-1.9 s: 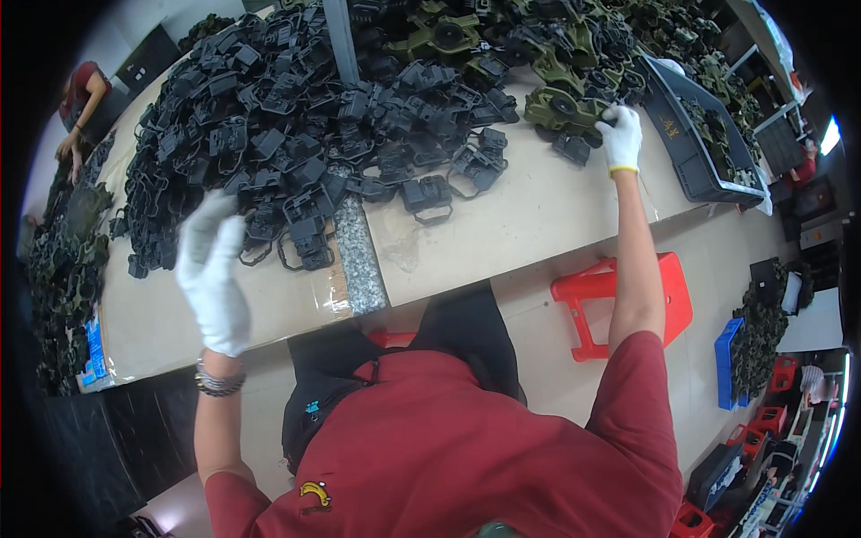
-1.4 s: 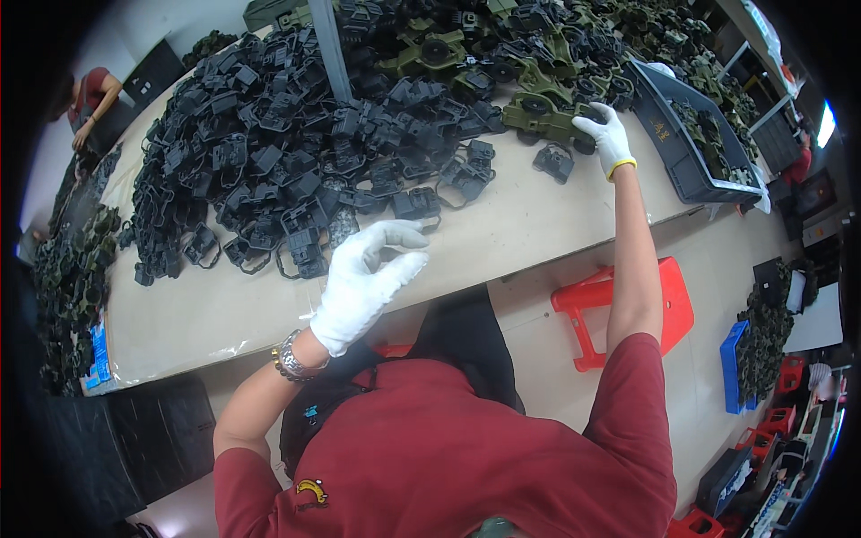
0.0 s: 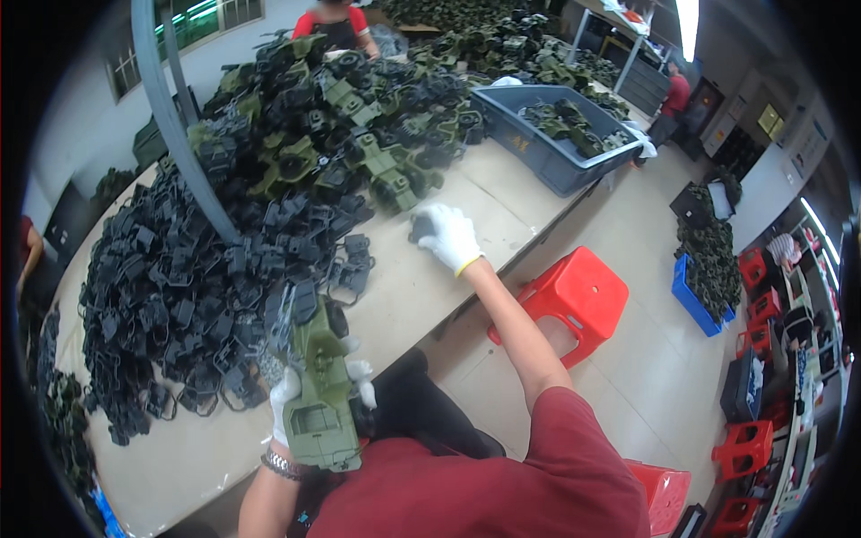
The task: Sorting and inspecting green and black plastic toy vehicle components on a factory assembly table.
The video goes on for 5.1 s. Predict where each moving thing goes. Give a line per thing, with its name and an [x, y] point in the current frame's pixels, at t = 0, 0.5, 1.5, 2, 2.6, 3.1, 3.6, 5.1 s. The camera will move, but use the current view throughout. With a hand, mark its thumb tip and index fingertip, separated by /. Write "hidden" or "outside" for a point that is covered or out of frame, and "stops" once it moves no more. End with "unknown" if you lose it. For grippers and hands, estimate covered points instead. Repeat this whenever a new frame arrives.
green toy military vehicle: [320, 383] [307, 353] [280, 321] [280, 320] [260, 342] [254, 375] [61, 356] hidden
black plastic seat part: [422, 229] [436, 237] [357, 346] [358, 352] [336, 365] hidden hidden hidden
green toy military vehicle: [387, 172] [387, 172] [387, 172] [387, 172] [387, 172] [387, 172] [382, 157] [411, 123]
left hand: [284, 375]/[350, 343] [273, 343]/[312, 309] [318, 334]/[309, 316] [322, 336]/[309, 316] [297, 351]/[288, 326] [236, 362]/[279, 330] unknown
right hand: [424, 240]/[422, 218] [423, 261]/[433, 238] [357, 368]/[347, 305] [352, 378]/[348, 309] [346, 412]/[322, 328] [287, 430]/[273, 343] [381, 197]/[410, 156] [449, 144]/[460, 133]

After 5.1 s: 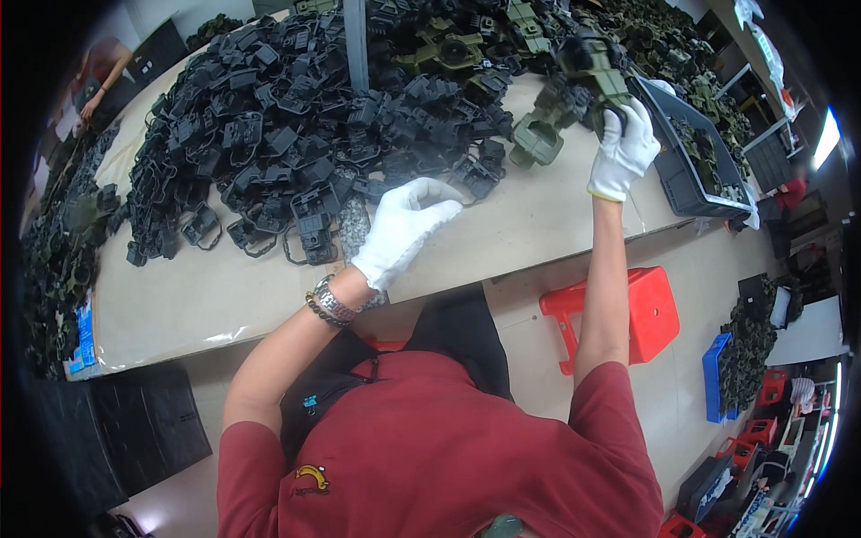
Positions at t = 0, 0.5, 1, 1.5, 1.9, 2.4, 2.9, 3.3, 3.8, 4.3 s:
green toy military vehicle: [595, 75] [628, 94] [354, 229] [341, 242] [343, 239] [359, 216] [363, 200] [360, 207] stops
black plastic seat part: hidden [484, 164] [477, 174] [484, 175] [478, 157] [520, 215] [453, 248] [445, 254] [449, 254] [444, 260]
left hand: [456, 207]/[458, 198] [458, 212]/[457, 201] [316, 199]/[389, 184] [325, 234]/[367, 213] [338, 238]/[367, 212] [364, 208]/[389, 194] [402, 213]/[402, 203] [403, 223]/[402, 213] [417, 241]/[401, 218] [413, 235]/[399, 209]
right hand: [620, 112]/[631, 109] [651, 125]/[641, 116] [467, 201]/[462, 177] [492, 202]/[469, 168] [490, 170]/[474, 140] [519, 222]/[518, 190] [429, 280]/[440, 206] [422, 293]/[437, 211] [435, 305]/[452, 215] [428, 303]/[443, 216]

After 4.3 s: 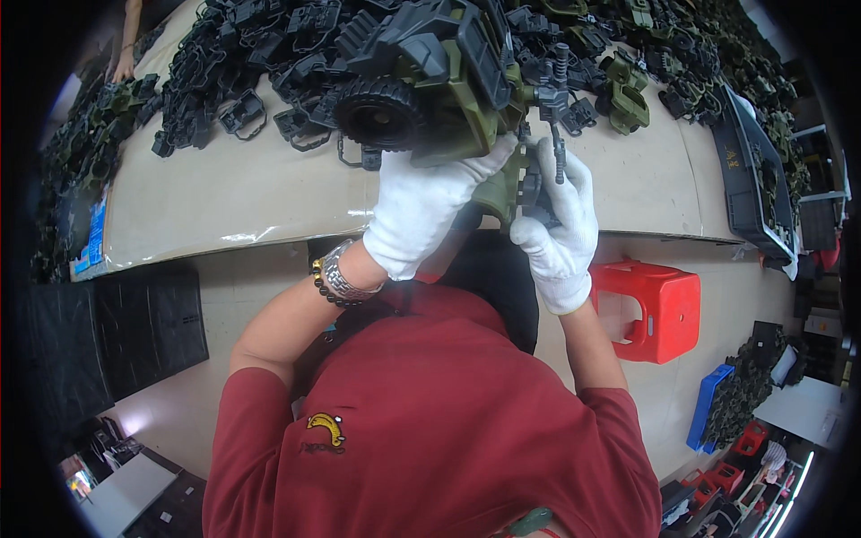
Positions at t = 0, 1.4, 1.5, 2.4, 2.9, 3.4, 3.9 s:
green toy military vehicle: [451, 105] [124, 122] [89, 134] hidden hidden hidden hidden
green toy military vehicle: [624, 91] [624, 91] [625, 76] [343, 128] [362, 138] [370, 132] [367, 122]
black plastic seat part: [510, 134] [510, 134] [510, 134] [510, 134] [539, 148] [530, 149] [476, 178]
left hand: [510, 154]/[497, 122] [95, 115]/[118, 105] unknown
right hand: [507, 235]/[538, 145] [613, 102]/[649, 86] [614, 99]/[642, 88] [500, 163]/[525, 99] [528, 170]/[558, 134] [505, 188]/[512, 121] [452, 217]/[462, 130]

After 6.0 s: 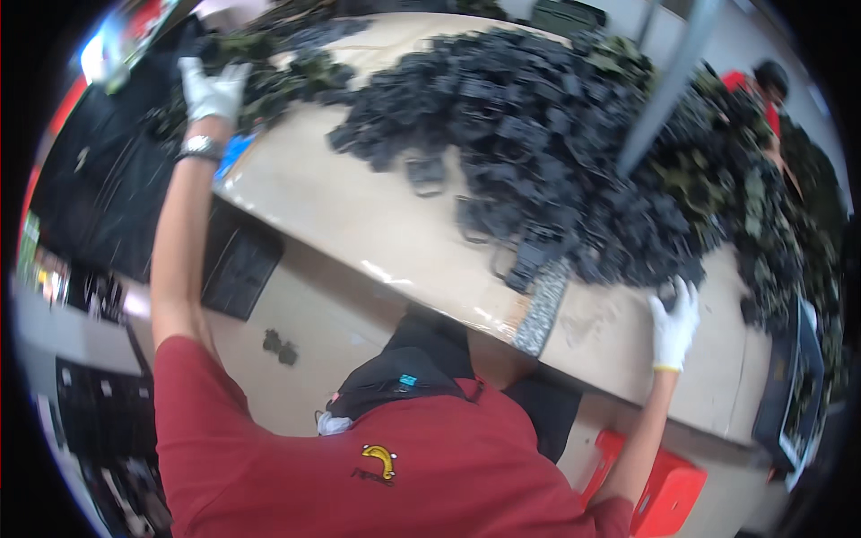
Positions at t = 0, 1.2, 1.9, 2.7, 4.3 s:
black plastic seat part: [669, 292] [738, 311] [744, 314] [615, 385] [604, 388]
green toy military vehicle: hidden [698, 199] [713, 168] [517, 401] [579, 294]
left hand: [228, 52]/[245, 48] [681, 214]/[684, 171] [728, 178]/[732, 173] [532, 327]/[556, 352] [555, 333]/[577, 318]
right hand: [658, 304]/[681, 282] [732, 308]/[739, 298] [716, 314]/[754, 293] [602, 396]/[609, 359] [573, 406]/[612, 364]

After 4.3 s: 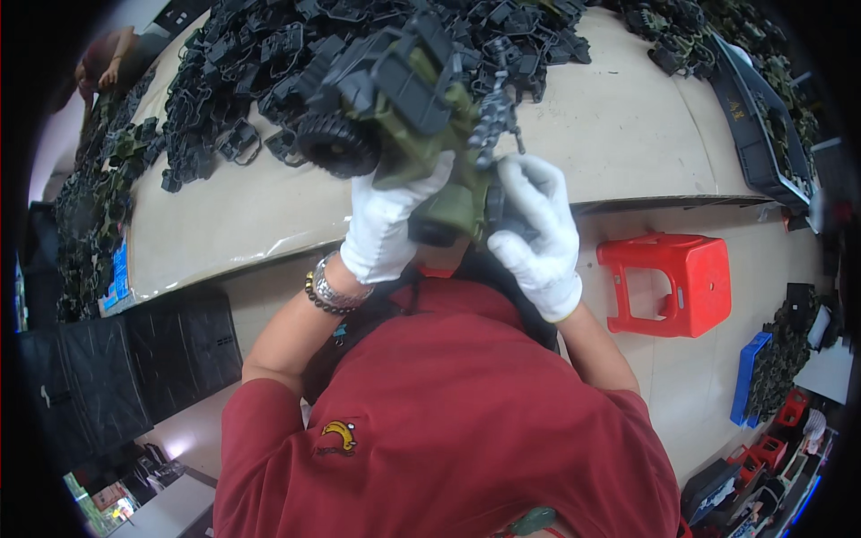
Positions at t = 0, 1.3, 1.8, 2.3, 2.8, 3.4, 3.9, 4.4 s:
black plastic seat part: hidden [564, 64] [572, 86] [613, 40] [607, 98] [628, 100] [709, 118] [554, 79]
green toy military vehicle: outside outside outside outside outside outside [539, 36] [424, 94]
left hand: [425, 183]/[433, 152] [48, 235]/[63, 217] [366, 131]/[370, 124] [511, 10]/[514, 7] [491, 6]/outside outside [536, 6]/[558, 23] [415, 106]/[438, 83]
right hand: [486, 244]/[500, 170] [537, 67]/[567, 39] [570, 69]/[575, 59] [620, 25]/[617, 19] [596, 108]/[608, 101] [607, 105]/[628, 99] [687, 139]/[728, 93] [572, 133]/[582, 44]

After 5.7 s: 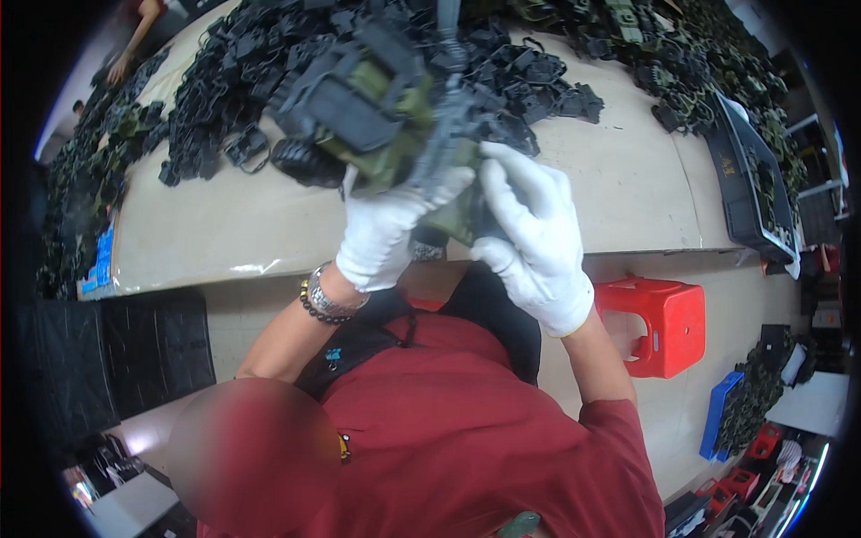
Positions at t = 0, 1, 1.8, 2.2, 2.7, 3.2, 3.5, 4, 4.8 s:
green toy military vehicle: [390, 128] [112, 122] hidden hidden hidden hidden hidden hidden hidden
green toy military vehicle: hidden outside outside [494, 268] [461, 227] [364, 115] [365, 131] [356, 135] [380, 143]
black plastic seat part: hidden hidden hidden hidden [596, 109] [499, 146] [467, 184] [458, 182] [464, 171]
left hand: [451, 178]/[450, 137] [72, 146]/[89, 133] [388, 116]/[449, 151] [435, 207]/[527, 268] [419, 182]/[477, 186] [372, 142]/[340, 101] [385, 155]/[346, 112] [395, 169]/[347, 117] [364, 128]/[376, 107]
right hand: [470, 250]/[482, 174] outside outside [608, 181]/[577, 121] [605, 121]/[593, 87] [490, 173]/[489, 104] [454, 221]/[454, 144] [453, 217]/[453, 145] [419, 306]/[492, 118]

